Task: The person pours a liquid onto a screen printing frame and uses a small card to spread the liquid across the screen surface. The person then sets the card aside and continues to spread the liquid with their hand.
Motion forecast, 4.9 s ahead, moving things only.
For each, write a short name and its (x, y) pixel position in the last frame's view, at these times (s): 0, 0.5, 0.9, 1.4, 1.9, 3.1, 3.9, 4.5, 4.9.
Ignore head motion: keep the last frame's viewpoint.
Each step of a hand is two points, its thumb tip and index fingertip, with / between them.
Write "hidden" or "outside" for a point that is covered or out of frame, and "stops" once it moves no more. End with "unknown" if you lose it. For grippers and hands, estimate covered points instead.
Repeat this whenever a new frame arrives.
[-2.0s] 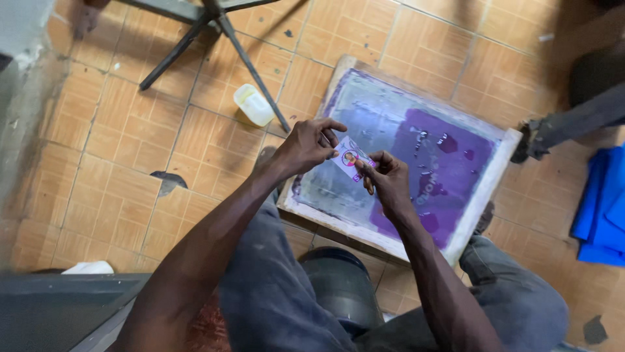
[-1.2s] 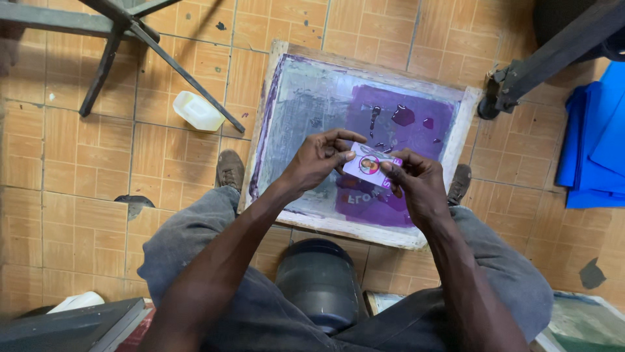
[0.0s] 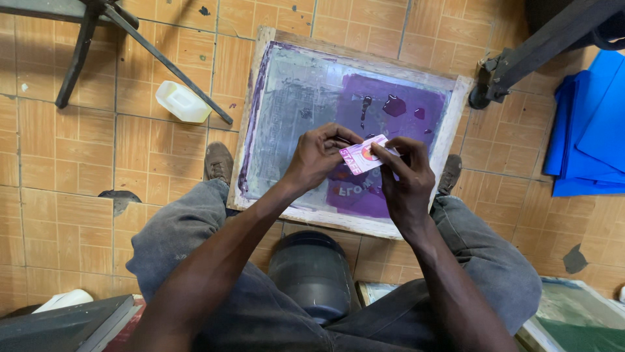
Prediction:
small pink and white staff ID card: (367, 154) (364, 150) (370, 159) (385, 170) (381, 178) (357, 171) (340, 186) (369, 156) (347, 194)
left hand: (357, 152)/(359, 138) (348, 156)/(355, 142) (334, 163)/(339, 151) (335, 139)/(341, 131) (331, 120)/(329, 124) (321, 112)/(319, 116) (291, 200)/(309, 168) (301, 219)/(307, 165) (300, 221)/(306, 166)
right hand: (384, 157)/(373, 144) (379, 153)/(371, 147) (373, 170)/(380, 174) (383, 174)/(381, 177) (380, 181)/(383, 184) (350, 175)/(354, 181) (339, 192)/(344, 192) (369, 164)/(373, 163) (351, 199)/(354, 195)

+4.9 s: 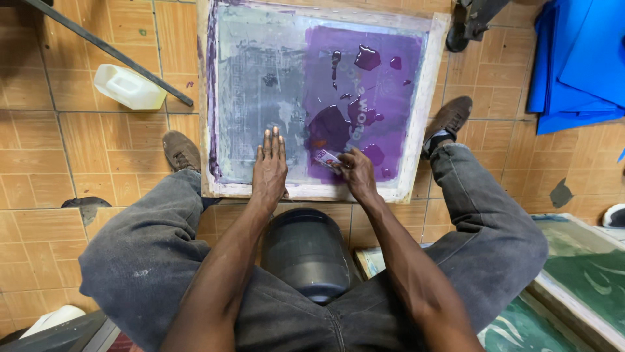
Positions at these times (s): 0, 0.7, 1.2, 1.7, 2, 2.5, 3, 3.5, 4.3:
small pink and white staff ID card: (330, 161) (343, 130) (324, 127) (349, 106) (337, 146) (347, 98) (324, 136) (328, 98) (366, 118)
left hand: (284, 197)/(282, 137) (286, 191)/(282, 141) (311, 197)/(302, 162) (317, 195)/(309, 166) (312, 196)/(304, 172) (309, 197)/(298, 170) stops
right hand: (335, 166)/(338, 161) (348, 137)/(352, 133) (330, 132)/(332, 126) (349, 113)/(359, 116) (344, 150)/(349, 146) (346, 105)/(357, 105) (331, 139)/(337, 137) (329, 104)/(338, 102) (363, 123)/(372, 127)

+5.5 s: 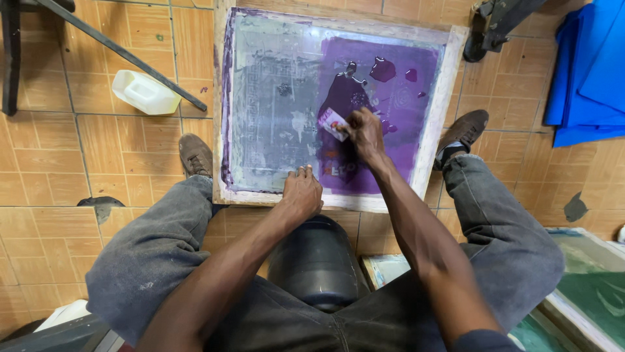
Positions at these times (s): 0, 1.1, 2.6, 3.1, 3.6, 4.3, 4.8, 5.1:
small pink and white staff ID card: (334, 124) (360, 130) (337, 161) (389, 145) (383, 122) (355, 170) (357, 156) (340, 174)
left hand: (322, 202)/(309, 175) (318, 199)/(306, 175) (324, 204)/(312, 181) (328, 221)/(314, 197) (331, 219)/(323, 191) (325, 214)/(315, 187) (322, 215)/(312, 191) (309, 190)/(315, 161)
right hand: (341, 128)/(347, 125) (362, 135)/(370, 138) (341, 166)/(349, 168) (384, 148)/(394, 152) (391, 136)/(391, 134) (367, 181)/(368, 183) (364, 171)/(364, 171) (350, 192)/(350, 188)

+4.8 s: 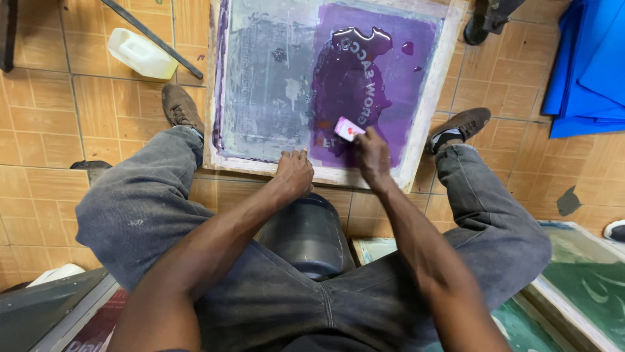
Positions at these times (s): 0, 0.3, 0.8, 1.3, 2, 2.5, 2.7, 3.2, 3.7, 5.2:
small pink and white staff ID card: (350, 130) (332, 148) (330, 154) (367, 122) (331, 147) (372, 128) (339, 131) (351, 124) (376, 134) (370, 146)
left hand: (311, 188)/(304, 164) (299, 159)/(306, 131) (285, 163)/(281, 108) (284, 162)/(281, 108) (289, 163)/(281, 109) stops
right hand: (356, 145)/(356, 146) (341, 167)/(341, 162) (340, 164)/(344, 159) (370, 133)/(376, 126) (336, 158)/(340, 153) (370, 142)/(374, 140) (344, 144)/(344, 140) (355, 138)/(356, 135) (383, 146)/(384, 144) (383, 154)/(378, 153)

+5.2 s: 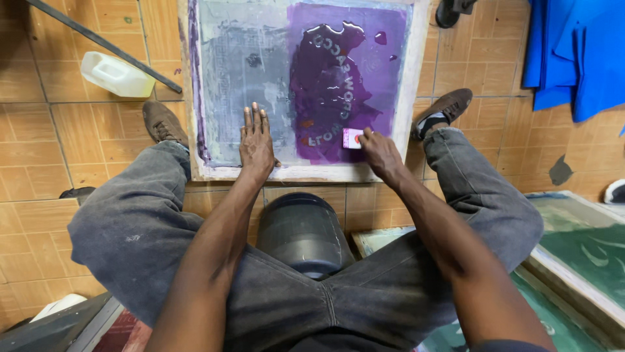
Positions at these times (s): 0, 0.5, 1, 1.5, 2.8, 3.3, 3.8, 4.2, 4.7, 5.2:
small pink and white staff ID card: (354, 139) (358, 137) (345, 153) (359, 134) (298, 107) (322, 155) (314, 117) (318, 154) (356, 140) (327, 159)
right hand: (368, 145)/(363, 144) (370, 145)/(370, 142) (362, 161)/(356, 158) (373, 148)/(372, 142) (319, 109)/(315, 111) (336, 157)/(333, 158) (332, 125)/(332, 127) (335, 162)/(331, 162) (367, 157)/(364, 151) (339, 176)/(339, 172)

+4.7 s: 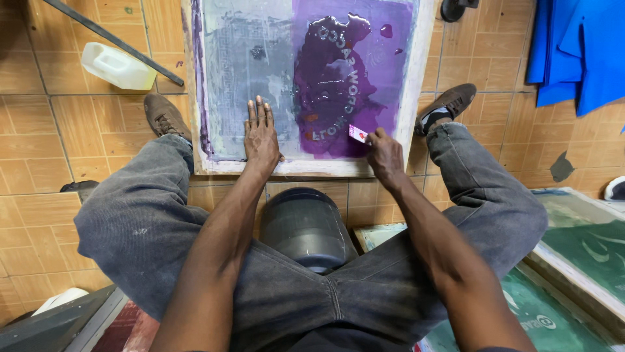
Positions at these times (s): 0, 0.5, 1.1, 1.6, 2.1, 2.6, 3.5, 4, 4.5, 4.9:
small pink and white staff ID card: (359, 135) (331, 153) (330, 145) (378, 138) (344, 138) (380, 142) (381, 139) (395, 96) (373, 138) (384, 106)
right hand: (371, 152)/(367, 146) (342, 171)/(342, 167) (331, 160)/(335, 157) (385, 150)/(386, 146) (348, 150)/(351, 147) (384, 152)/(388, 146) (389, 146)/(390, 143) (412, 100)/(409, 100) (386, 135)/(382, 135) (400, 103)/(399, 108)

